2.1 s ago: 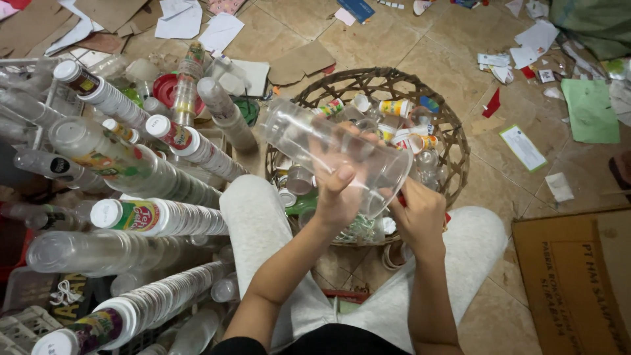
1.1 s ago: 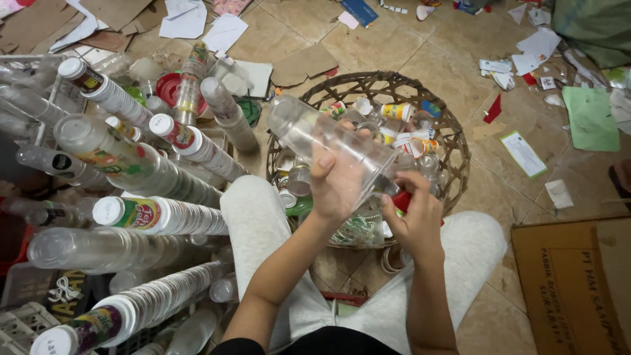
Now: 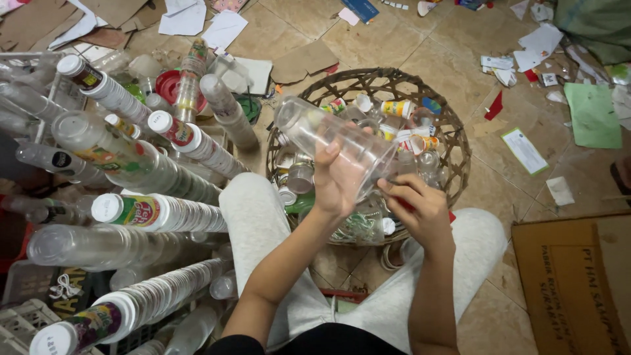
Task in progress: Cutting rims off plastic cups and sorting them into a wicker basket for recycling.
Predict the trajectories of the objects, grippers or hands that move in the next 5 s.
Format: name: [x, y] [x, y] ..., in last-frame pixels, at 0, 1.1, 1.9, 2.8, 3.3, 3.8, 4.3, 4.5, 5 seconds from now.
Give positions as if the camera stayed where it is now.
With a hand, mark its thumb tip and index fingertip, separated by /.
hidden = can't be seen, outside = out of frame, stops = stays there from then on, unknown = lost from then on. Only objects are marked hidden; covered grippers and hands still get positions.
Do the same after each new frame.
large clear plastic cup: [336, 145] [322, 138] [290, 165] [345, 146] [384, 157] [379, 152] [373, 160] [381, 169] [397, 179]
red utility knife: [409, 204] [387, 196] [397, 214] [417, 207] [425, 212] [418, 218] [409, 221] [403, 221] [420, 225]
left hand: [338, 143]/[333, 116] [320, 147]/[319, 116] [280, 155]/[291, 151] [317, 155]/[353, 129] [373, 183]/[346, 163] [376, 190]/[354, 183] [367, 184]/[343, 179] [377, 192]/[352, 187] [380, 205]/[360, 182]
right hand: [385, 194]/[386, 195] [370, 188]/[369, 174] [386, 190]/[376, 176] [394, 201]/[401, 181] [419, 182]/[421, 187] [410, 189]/[410, 198] [402, 213]/[399, 211] [391, 221]/[391, 216] [401, 226]/[408, 222]

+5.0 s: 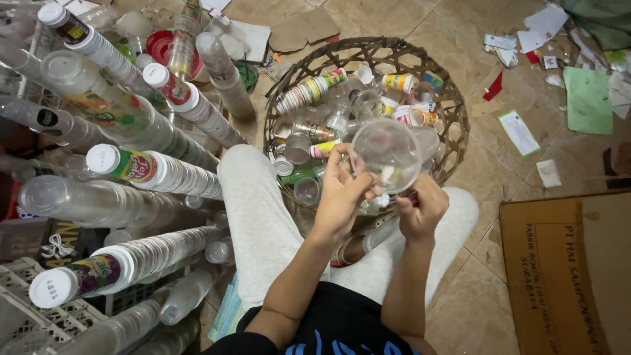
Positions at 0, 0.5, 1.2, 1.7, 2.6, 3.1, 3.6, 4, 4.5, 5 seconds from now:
large clear plastic cup: [392, 153] [392, 152] [382, 146] [383, 132] [422, 119] [428, 121] [415, 118] [411, 125] [429, 126] [379, 138]
red utility knife: [413, 199] [407, 200] [414, 199] [411, 198] [413, 196] [413, 194] [410, 192] [400, 201] [418, 193] [410, 190]
left hand: [374, 179]/[356, 155] [382, 181]/[364, 159] [371, 173]/[350, 159] [383, 164]/[356, 158] [386, 164]/[375, 147] [379, 159]/[368, 140] [372, 161]/[344, 135] [379, 163]/[361, 141] [357, 189]/[353, 188] [337, 137]/[381, 141]
right hand: [395, 199]/[401, 197] [387, 199]/[392, 191] [393, 190]/[401, 181] [397, 168]/[399, 174] [401, 169]/[414, 174] [390, 165]/[406, 173] [389, 162]/[406, 168] [407, 163]/[408, 166] [421, 162]/[429, 165] [398, 169]/[400, 176]

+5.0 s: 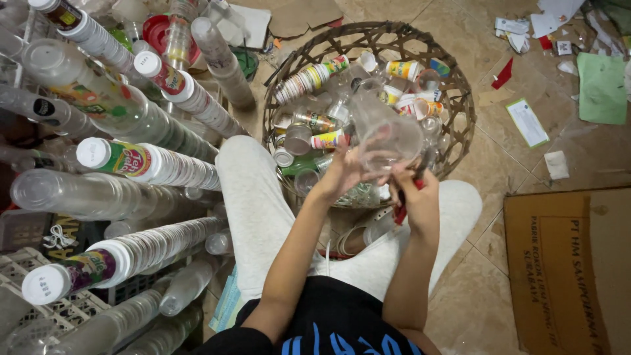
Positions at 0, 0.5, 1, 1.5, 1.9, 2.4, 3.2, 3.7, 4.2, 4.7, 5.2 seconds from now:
large clear plastic cup: [383, 133] [368, 130] [361, 125] [341, 139] [333, 149] [330, 148] [313, 149] stops
red utility knife: [413, 187] [403, 197] [398, 219] [381, 206] [386, 205] [390, 215] [370, 211] [369, 208] [371, 206] stops
left hand: [339, 131]/[385, 136] [350, 133]/[380, 100] [334, 116]/[370, 82] [314, 150]/[339, 88] [309, 177]/[322, 96] [300, 166]/[315, 99] [282, 158]/[299, 105] [276, 157]/[294, 107] [282, 151]/[299, 109] stops
right hand: [402, 165]/[403, 173] [374, 182]/[383, 187] [416, 203]/[392, 209] [373, 213]/[372, 210] [377, 212]/[376, 199] [381, 218]/[393, 187] [361, 209]/[356, 184] [354, 208]/[349, 187] [355, 205]/[349, 186] [358, 205]/[361, 176] [357, 200]/[354, 182]

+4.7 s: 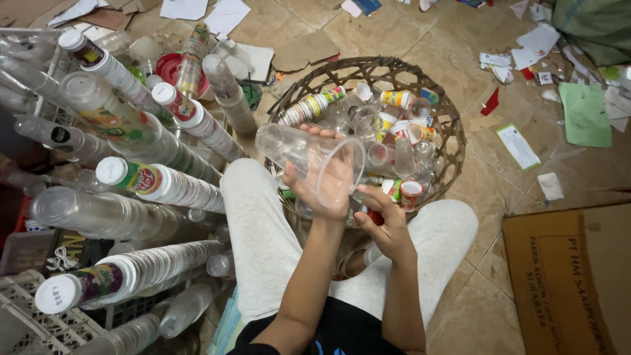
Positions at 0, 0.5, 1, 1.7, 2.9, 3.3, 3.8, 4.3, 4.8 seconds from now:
large clear plastic cup: [313, 163] [312, 162] [305, 161] [315, 174] [336, 163] [331, 151] [319, 152] [348, 154] [356, 163]
red utility knife: [374, 215] [373, 214] [395, 192] [382, 223] [391, 202] [395, 190] [376, 204] [384, 197] [396, 215]
left hand: [285, 165]/[302, 127] [288, 166]/[302, 128] [277, 164]/[297, 126] [313, 195]/[303, 133] [335, 160]/[340, 132] [322, 140]/[331, 133] [308, 137]/[322, 134] [310, 148]/[345, 139] [318, 155]/[355, 151]
right hand: [358, 216]/[361, 188] [357, 211]/[354, 194] [380, 188]/[377, 172] [364, 219]/[365, 215] [378, 196]/[378, 190] [384, 187]/[382, 176] [367, 208]/[370, 202] [375, 196]/[380, 195] [386, 216]/[390, 203]

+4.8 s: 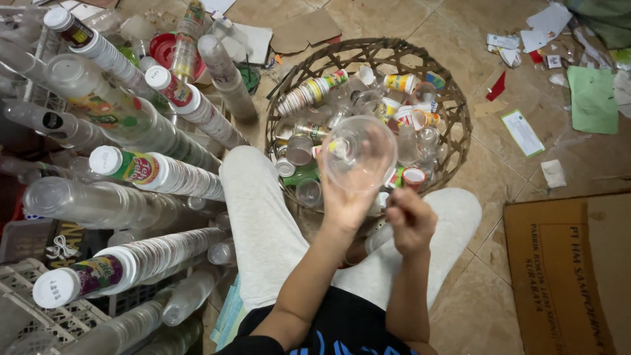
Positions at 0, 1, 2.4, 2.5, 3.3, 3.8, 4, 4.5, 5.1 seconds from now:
large clear plastic cup: [358, 153] [357, 164] [346, 164] [346, 164] [340, 164] [337, 159] [336, 162] [335, 157] [332, 156]
red utility knife: [399, 207] [388, 211] [395, 204] [396, 202] [392, 195] [384, 199] [391, 195] [386, 198] [383, 198]
left hand: [319, 145]/[358, 140] [328, 161]/[353, 145] [325, 172]/[343, 134] [326, 172]/[338, 132] [324, 172]/[334, 132] [321, 166]/[331, 130] [325, 173]/[332, 132] [326, 165]/[331, 139] [323, 160]/[326, 132]
right hand: [389, 208]/[393, 195] [374, 211]/[374, 203] [385, 204]/[385, 194] [385, 201]/[386, 191] [382, 198]/[383, 191] [373, 203]/[373, 199] [380, 195]/[379, 194] [377, 196]/[375, 186] [369, 195]/[369, 186]

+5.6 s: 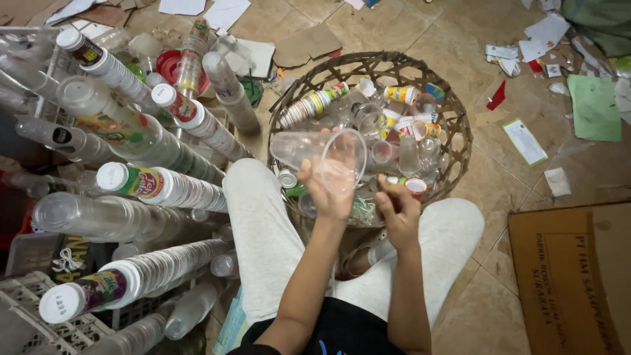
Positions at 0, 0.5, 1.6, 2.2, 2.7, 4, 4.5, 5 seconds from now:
large clear plastic cup: [319, 157] [337, 153] [396, 135] [395, 127] [403, 134] [382, 143] [365, 145] [397, 145]
red utility knife: [393, 199] [400, 207] [419, 213] [418, 215] [416, 217] [404, 221] [401, 226] [425, 219]
left hand: [307, 162]/[322, 136] [295, 169]/[336, 124] [383, 177]/[372, 159] [385, 180]/[393, 170] [397, 186]/[406, 181] [356, 167]/[350, 154] [342, 160]/[330, 148] [382, 173]/[376, 156]
right hand: [380, 195]/[380, 180] [385, 195]/[389, 179] [416, 185]/[420, 188] [414, 182]/[424, 181] [414, 183]/[426, 185] [409, 187]/[411, 177] [409, 189]/[407, 172] [417, 187]/[420, 194]

